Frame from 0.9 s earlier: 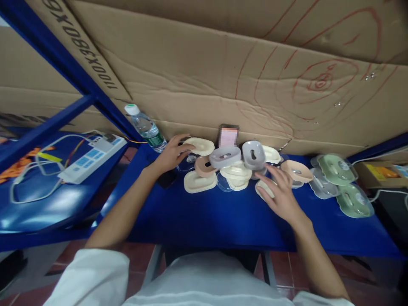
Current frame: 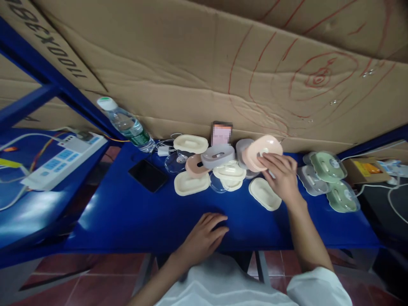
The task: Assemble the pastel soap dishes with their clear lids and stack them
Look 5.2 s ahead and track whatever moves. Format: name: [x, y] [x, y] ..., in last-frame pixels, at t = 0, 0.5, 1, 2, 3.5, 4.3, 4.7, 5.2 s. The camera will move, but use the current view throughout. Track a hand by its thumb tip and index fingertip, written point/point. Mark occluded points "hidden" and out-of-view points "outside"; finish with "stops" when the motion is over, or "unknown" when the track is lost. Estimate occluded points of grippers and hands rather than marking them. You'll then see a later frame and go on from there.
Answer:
pink soap dish: [262, 152] [252, 148] stops
gray soap dish: [282, 178] [282, 178] [270, 203] [270, 185] [232, 150] stops
cream soap tray: [265, 194] [265, 194] [256, 226] [199, 146] stops
gray soap dish: [312, 181] [312, 181] [312, 181] [312, 181] [297, 195] [214, 212] [210, 213] [209, 207]
clear plastic lid: [313, 178] [313, 178] [313, 178] [313, 178] [298, 191] [214, 208] [192, 193] [177, 191]
left hand: [221, 233]/[230, 232] [211, 233]/[220, 231] [249, 240]/[257, 235] [181, 167]/[190, 158] [221, 236]/[229, 235] [212, 225]/[215, 211] [187, 207]/[191, 196] [208, 233]/[210, 215]
right hand: [264, 171]/[258, 160] [282, 181]/[288, 165] [272, 226]/[271, 215] [280, 205]/[276, 198] [289, 199]/[296, 192] [226, 226]/[225, 205] [215, 226]/[217, 203] [210, 224]/[209, 214]

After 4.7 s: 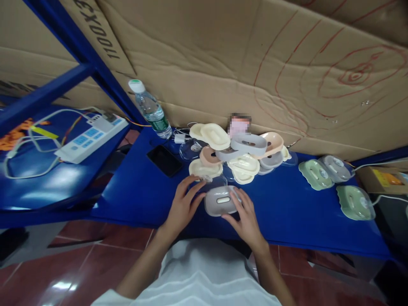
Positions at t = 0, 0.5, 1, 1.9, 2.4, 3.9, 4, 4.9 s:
gray soap dish: [221, 201] [220, 196] [268, 189] [276, 179] stops
clear plastic lid: [208, 179] [198, 177] stops
cream soap tray: hidden hidden [218, 209] [182, 163] [173, 166] [158, 172] stops
green soap dish: [316, 174] [316, 174] [316, 174] [316, 174] [310, 181] [210, 208] [209, 205] [218, 210]
clear plastic lid: [317, 171] [317, 171] [317, 171] [317, 171] [310, 177] [274, 192] [284, 187] [268, 180]
left hand: [202, 193]/[206, 182] [218, 219]/[222, 203] [214, 227]/[223, 225] [181, 187]/[191, 181] [178, 189]/[173, 175] [209, 216]/[204, 187] [210, 213]/[205, 187] [206, 203]/[212, 192]
right hand: [225, 214]/[229, 193] [220, 211]/[220, 202] [270, 203]/[269, 193] [323, 200]/[329, 190] [303, 186]/[318, 181] [274, 208]/[280, 198] [279, 200]/[291, 192] [257, 200]/[258, 188]

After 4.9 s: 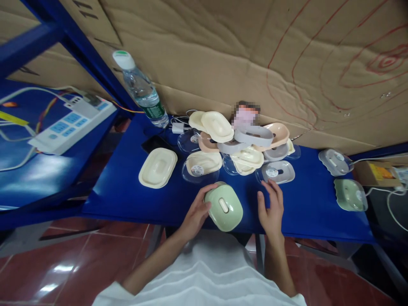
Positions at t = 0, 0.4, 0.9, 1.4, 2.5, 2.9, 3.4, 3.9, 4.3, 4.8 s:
green soap dish: [224, 207] [221, 199] [234, 200] [304, 190] [326, 173] stops
clear plastic lid: [270, 174] [270, 174] [270, 174] [270, 174] [270, 174] [270, 174] [270, 174] [270, 174] [271, 191] [236, 188]
cream soap tray: hidden hidden [214, 198] [183, 149] [178, 157] stops
green soap dish: [350, 196] [350, 196] [350, 196] [350, 196] [335, 207] [283, 209] [218, 200] [215, 207] [228, 205] [214, 210]
clear plastic lid: [353, 193] [353, 193] [353, 193] [353, 193] [339, 205] [290, 208] [299, 179] [305, 159] stops
left hand: [211, 200]/[216, 187] [211, 201]/[212, 184] [215, 201]/[213, 180] [182, 141]/[176, 133] [203, 183]/[208, 172] [262, 238]/[253, 192] [206, 201]/[202, 176] [215, 221]/[207, 187] [219, 208]/[221, 190] [205, 212]/[206, 194]
right hand: [261, 195]/[262, 183] [217, 221]/[215, 203] [237, 226]/[232, 208] [307, 206]/[305, 195] [320, 205]/[343, 206] [280, 226]/[290, 203] unknown

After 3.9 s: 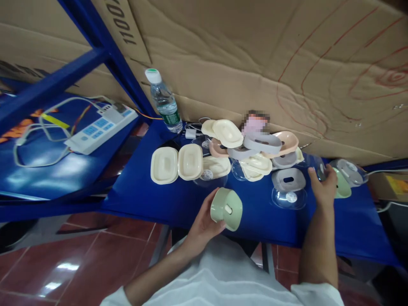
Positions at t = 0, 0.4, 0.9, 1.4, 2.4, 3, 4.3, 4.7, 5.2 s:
green soap dish: [340, 183] [340, 183] [340, 183] [340, 183] [340, 183] [326, 207] [258, 187] [240, 195] [239, 187]
clear plastic lid: [289, 198] [282, 198] [247, 193] [242, 192] [242, 192] [242, 192] [242, 192] hidden hidden
green soap dish: [226, 209] [236, 209] [222, 213] [230, 207] [266, 192] stops
cream soap tray: hidden hidden hidden [216, 202] [216, 174] [213, 188] [220, 193] [186, 134] [188, 137]
left hand: [225, 223]/[218, 190] [229, 211]/[230, 194] [215, 214]/[216, 197] [223, 220]/[223, 196] [223, 198]/[229, 187] [221, 209]/[231, 199] [193, 198]/[200, 200] [180, 139]/[181, 138] [189, 151]/[191, 140]
right hand: [311, 169]/[326, 165] [286, 207]/[292, 197] [250, 208]/[251, 192] [230, 233]/[231, 210] [273, 218]/[273, 204] [314, 209]/[326, 205] [260, 202]/[257, 194] [245, 209]/[240, 206] [238, 202]/[237, 193]

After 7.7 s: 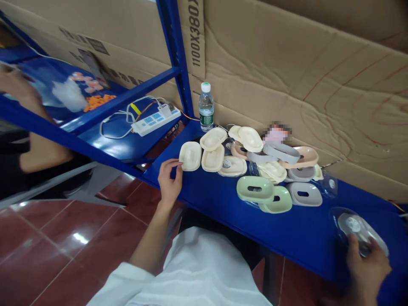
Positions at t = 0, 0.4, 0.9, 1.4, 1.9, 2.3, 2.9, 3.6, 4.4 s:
cream soap tray: [190, 156] [191, 155] [191, 155] [191, 155] [191, 155] [191, 155] [191, 155] [215, 155] [214, 162]
cream soap tray: [213, 158] [213, 158] [213, 158] [213, 158] [213, 158] [213, 158] [213, 158] [219, 150] [226, 152]
gray soap dish: hidden [323, 246] [292, 241] [312, 237] [323, 221] [290, 192] [261, 183] stops
clear plastic lid: hidden [309, 240] [279, 242] [280, 237] [249, 186] [234, 162] stops
cream soap tray: hidden hidden hidden hidden [322, 202] [322, 202] [300, 203] [306, 217] [309, 218]
left hand: [180, 165]/[182, 165] [245, 235]/[253, 235] [269, 246]/[286, 247] [261, 230]/[272, 229] [223, 156]/[225, 149] [229, 172]/[234, 162] [199, 171]/[197, 162] [218, 161]/[216, 159] [211, 173]/[211, 164]

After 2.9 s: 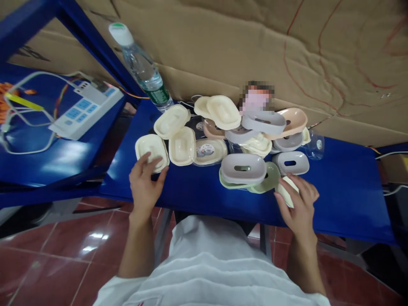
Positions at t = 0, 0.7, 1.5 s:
cream soap tray: [152, 152] [179, 146] [183, 155]
cream soap tray: [182, 146] [184, 138] [195, 139]
cream soap tray: [288, 190] [294, 191] [297, 192]
left hand: [169, 168]/[162, 158] [186, 154]/[183, 151] [182, 169]/[179, 159]
right hand: [275, 193]/[276, 180] [289, 202]/[297, 192] [291, 201]/[301, 191]

